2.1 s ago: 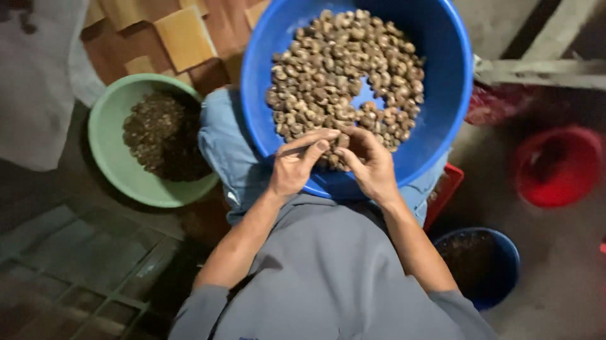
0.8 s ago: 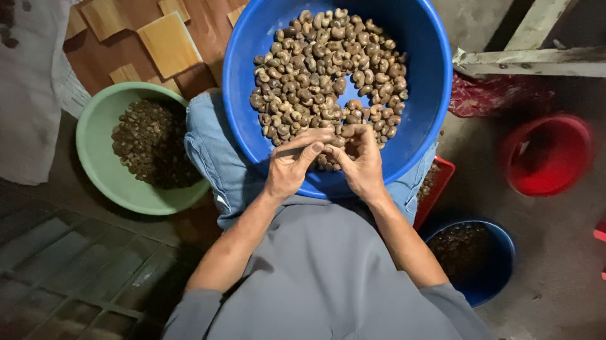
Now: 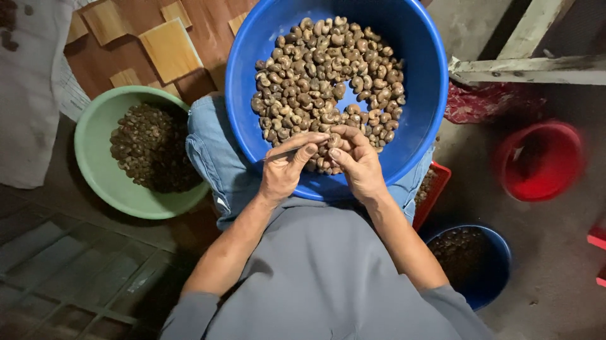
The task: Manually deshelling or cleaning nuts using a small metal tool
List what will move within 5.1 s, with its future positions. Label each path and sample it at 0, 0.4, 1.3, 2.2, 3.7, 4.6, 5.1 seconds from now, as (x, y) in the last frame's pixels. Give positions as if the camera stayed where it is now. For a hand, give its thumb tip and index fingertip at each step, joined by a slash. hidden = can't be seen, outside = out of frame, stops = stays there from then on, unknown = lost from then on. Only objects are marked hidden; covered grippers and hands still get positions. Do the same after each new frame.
right hand: (335, 150)/(337, 130) (338, 150)/(335, 129) (334, 148)/(325, 132) (339, 141)/(324, 136) (340, 144)/(333, 126) (330, 153)/(330, 130) (340, 145)/(329, 130)

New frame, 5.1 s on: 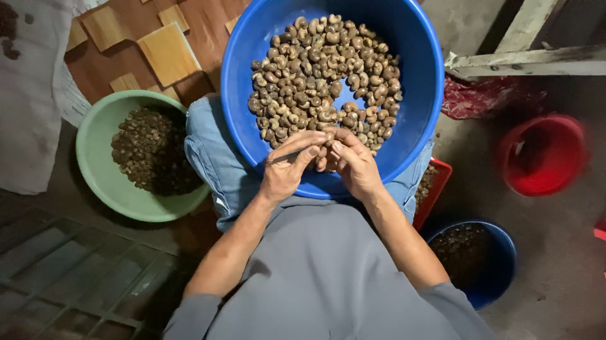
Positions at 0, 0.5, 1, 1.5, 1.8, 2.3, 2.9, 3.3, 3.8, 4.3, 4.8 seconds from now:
small flat metal knife: (289, 156) (288, 148) (282, 140) (268, 147) (265, 148) (277, 152) (280, 153) (283, 155) (283, 157) (282, 156) (287, 156)
left hand: (318, 148)/(324, 138) (315, 141)/(322, 137) (304, 135)/(309, 125) (289, 139)/(294, 131) (287, 137)/(295, 127) (303, 140)/(311, 133) (304, 141)/(313, 133) (309, 146)/(316, 138) stops
right hand: (338, 145)/(327, 130) (499, 171)/(500, 168) (488, 216)/(493, 216) (335, 108)/(334, 101) (323, 115)/(324, 110) (325, 137)/(323, 127) (323, 144)/(323, 125) (323, 147)/(325, 130) (325, 146)/(324, 132) (331, 142)/(323, 126) (333, 142)/(322, 128)

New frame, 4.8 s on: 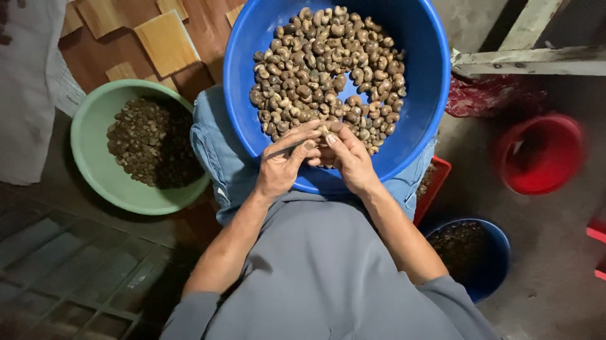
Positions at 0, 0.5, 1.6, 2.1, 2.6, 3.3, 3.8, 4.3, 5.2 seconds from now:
small flat metal knife: (286, 151) (286, 152) (286, 145) (292, 140) (285, 141) (274, 146) (286, 148) stops
brown cashew nut: (324, 131) (326, 128) (405, 133) hidden hidden hidden hidden hidden hidden
left hand: (309, 141)/(318, 132) (311, 140)/(318, 128) (312, 136)/(319, 130) (318, 136)/(325, 127) (307, 133)/(315, 124) (294, 139)/(302, 130) (310, 139)/(318, 131) (314, 144)/(324, 137) (307, 140)/(317, 130)
right hand: (332, 138)/(322, 123) (335, 133)/(322, 124) (408, 140)/(413, 124) (482, 228)/(482, 226) (470, 148)/(483, 137) (332, 99)/(337, 87) (321, 144)/(323, 126) (326, 148)/(328, 128) (337, 143)/(331, 130)

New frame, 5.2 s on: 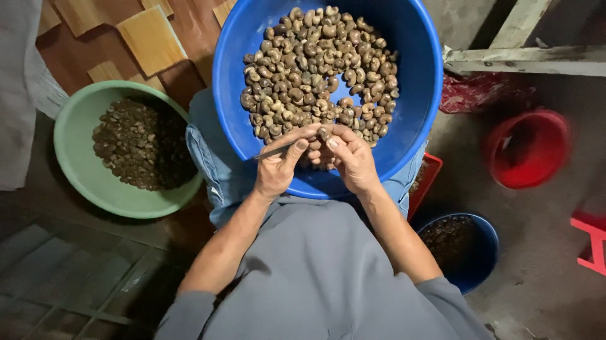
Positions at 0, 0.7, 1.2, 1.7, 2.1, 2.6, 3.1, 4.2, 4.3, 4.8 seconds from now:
brown cashew nut: (324, 133) (323, 135) (318, 139) (314, 135) (322, 132) (324, 129) (321, 132) (325, 129) (326, 130) (416, 145)
right hand: (332, 141)/(326, 127) (324, 145)/(328, 122) (321, 147)/(324, 126) (324, 145)/(319, 131) (325, 143)/(323, 122) (330, 138)/(317, 128) (321, 141)/(316, 125) (332, 137)/(322, 126) (332, 136)/(323, 127) (415, 138)/(416, 128)

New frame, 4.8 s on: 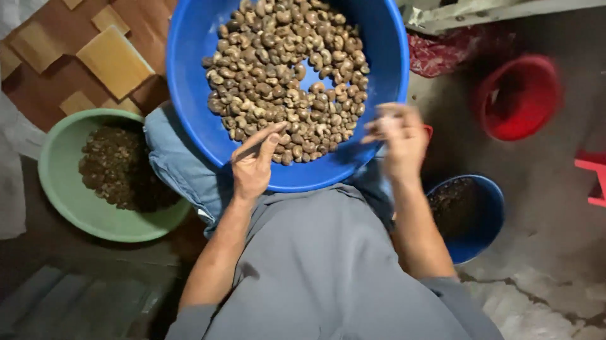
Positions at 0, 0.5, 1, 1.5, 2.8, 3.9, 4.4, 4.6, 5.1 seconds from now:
small flat metal knife: (253, 149) (251, 143) (248, 148) (243, 149) (237, 163) (244, 161) (244, 156) (244, 156) (254, 151)
left hand: (276, 135)/(282, 125) (274, 130)/(279, 121) (268, 135)/(274, 125) (263, 135)/(270, 125) (262, 144)/(270, 133) (275, 149)/(279, 139) (271, 141)/(278, 133) (268, 141)/(278, 134) (282, 137)/(289, 130)
right hand: (384, 118)/(384, 107) (442, 146)/(459, 142) (312, 103)/(309, 90) (295, 101)/(297, 92) (288, 135)/(280, 121) (284, 143)/(280, 121) (287, 143)/(284, 125) (287, 143)/(286, 128) (296, 138)/(294, 123)

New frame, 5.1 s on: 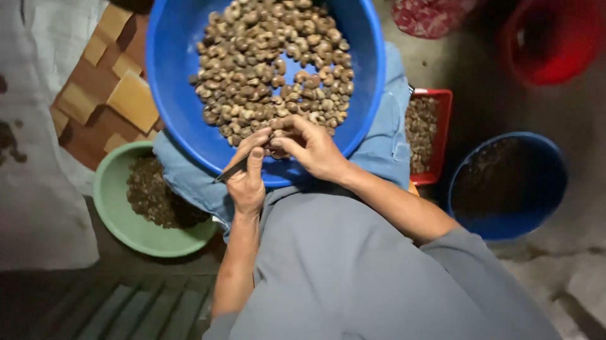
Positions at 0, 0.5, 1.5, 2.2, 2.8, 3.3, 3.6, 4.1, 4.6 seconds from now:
small flat metal knife: (236, 167) (240, 157) (264, 142) (264, 141) (264, 140) (266, 136) (269, 133) (254, 141) (253, 141)
brown cashew nut: (271, 139) (284, 136) hidden hidden hidden hidden hidden hidden hidden
left hand: (260, 147)/(267, 137) (258, 142)/(265, 131) (281, 128)/(282, 123) (283, 129)/(281, 125) (284, 128)/(281, 124) (286, 127)/(286, 122) (288, 124)/(289, 118) (275, 128)/(279, 121) (273, 128)/(278, 121)
right hand: (279, 142)/(274, 128) (292, 138)/(288, 125) (411, 116)/(427, 105) (413, 99)/(419, 91) (417, 101)/(417, 92) (428, 91)/(429, 90) (433, 69)/(434, 68) (301, 76)/(297, 74) (301, 87)/(299, 78)

